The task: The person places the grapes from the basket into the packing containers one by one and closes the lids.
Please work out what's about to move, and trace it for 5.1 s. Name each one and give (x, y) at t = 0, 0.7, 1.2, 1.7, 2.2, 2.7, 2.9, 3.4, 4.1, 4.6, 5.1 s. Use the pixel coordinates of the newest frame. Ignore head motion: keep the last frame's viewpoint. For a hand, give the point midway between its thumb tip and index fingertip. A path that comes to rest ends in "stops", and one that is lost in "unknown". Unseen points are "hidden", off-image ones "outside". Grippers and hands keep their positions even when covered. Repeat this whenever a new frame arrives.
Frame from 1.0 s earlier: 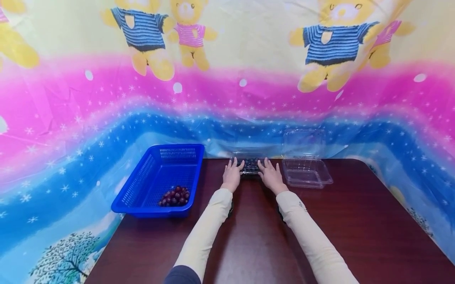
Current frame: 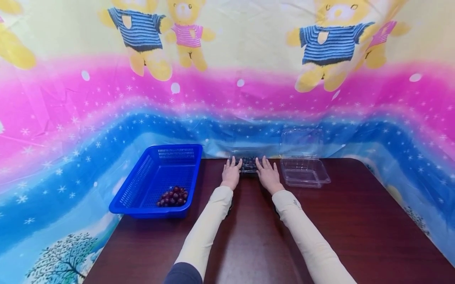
right hand: (259, 166) (259, 166) (261, 165) (262, 163) (266, 162) (270, 159) unknown

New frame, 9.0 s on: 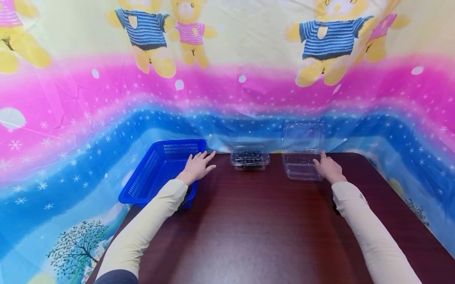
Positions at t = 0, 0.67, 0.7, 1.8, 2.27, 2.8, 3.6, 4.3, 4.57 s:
right hand: (323, 155) (326, 158) (326, 158) (329, 164) (330, 168) stops

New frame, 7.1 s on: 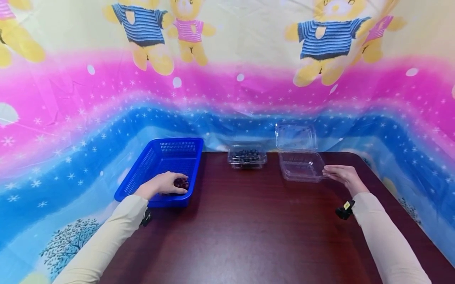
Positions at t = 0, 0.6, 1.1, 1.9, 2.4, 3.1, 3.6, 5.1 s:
clear plastic clamshell container: (301, 161) (298, 163) (296, 162) (293, 163) (290, 164) (287, 165) (283, 166) (270, 170)
bunch of red grapes: (178, 185) (179, 185) (180, 186) (180, 186) (178, 183) (177, 179) (177, 175) (182, 167)
left hand: (189, 185) (188, 187) (188, 189) (187, 189) (185, 183) (183, 174) (182, 169) (185, 159)
right hand: (327, 167) (326, 168) (324, 169) (321, 170) (319, 170) (316, 170) (310, 172) (298, 174)

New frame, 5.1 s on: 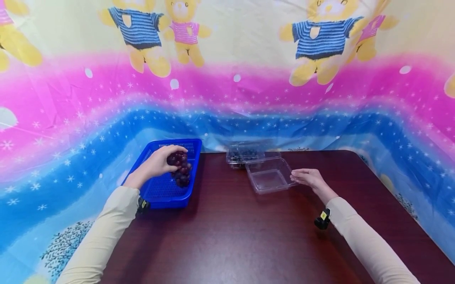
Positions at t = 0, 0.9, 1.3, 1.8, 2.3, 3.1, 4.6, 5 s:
clear plastic clamshell container: (268, 170) (265, 171) (263, 172) (261, 173) (257, 175) (256, 176) (252, 180) (249, 180)
bunch of red grapes: (180, 167) (182, 161) (184, 159) (190, 157) (194, 159) (201, 161) (208, 165) (209, 166)
left hand: (184, 160) (187, 152) (189, 148) (193, 145) (196, 145) (204, 149) (212, 153) (214, 155)
right hand: (296, 172) (293, 175) (291, 176) (288, 177) (285, 180) (283, 182) (279, 184) (278, 180)

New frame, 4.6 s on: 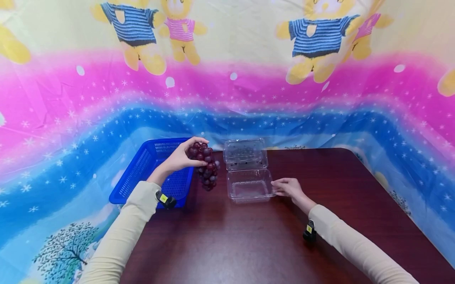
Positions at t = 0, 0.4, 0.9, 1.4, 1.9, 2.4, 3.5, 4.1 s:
bunch of red grapes: (205, 165) (206, 166) (207, 167) (211, 168) (216, 166) (220, 166) (227, 174) (234, 181)
left hand: (209, 153) (211, 154) (212, 155) (216, 155) (221, 155) (226, 155) (234, 164) (242, 172)
right hand: (276, 183) (275, 179) (271, 178) (269, 180) (267, 180) (266, 180) stops

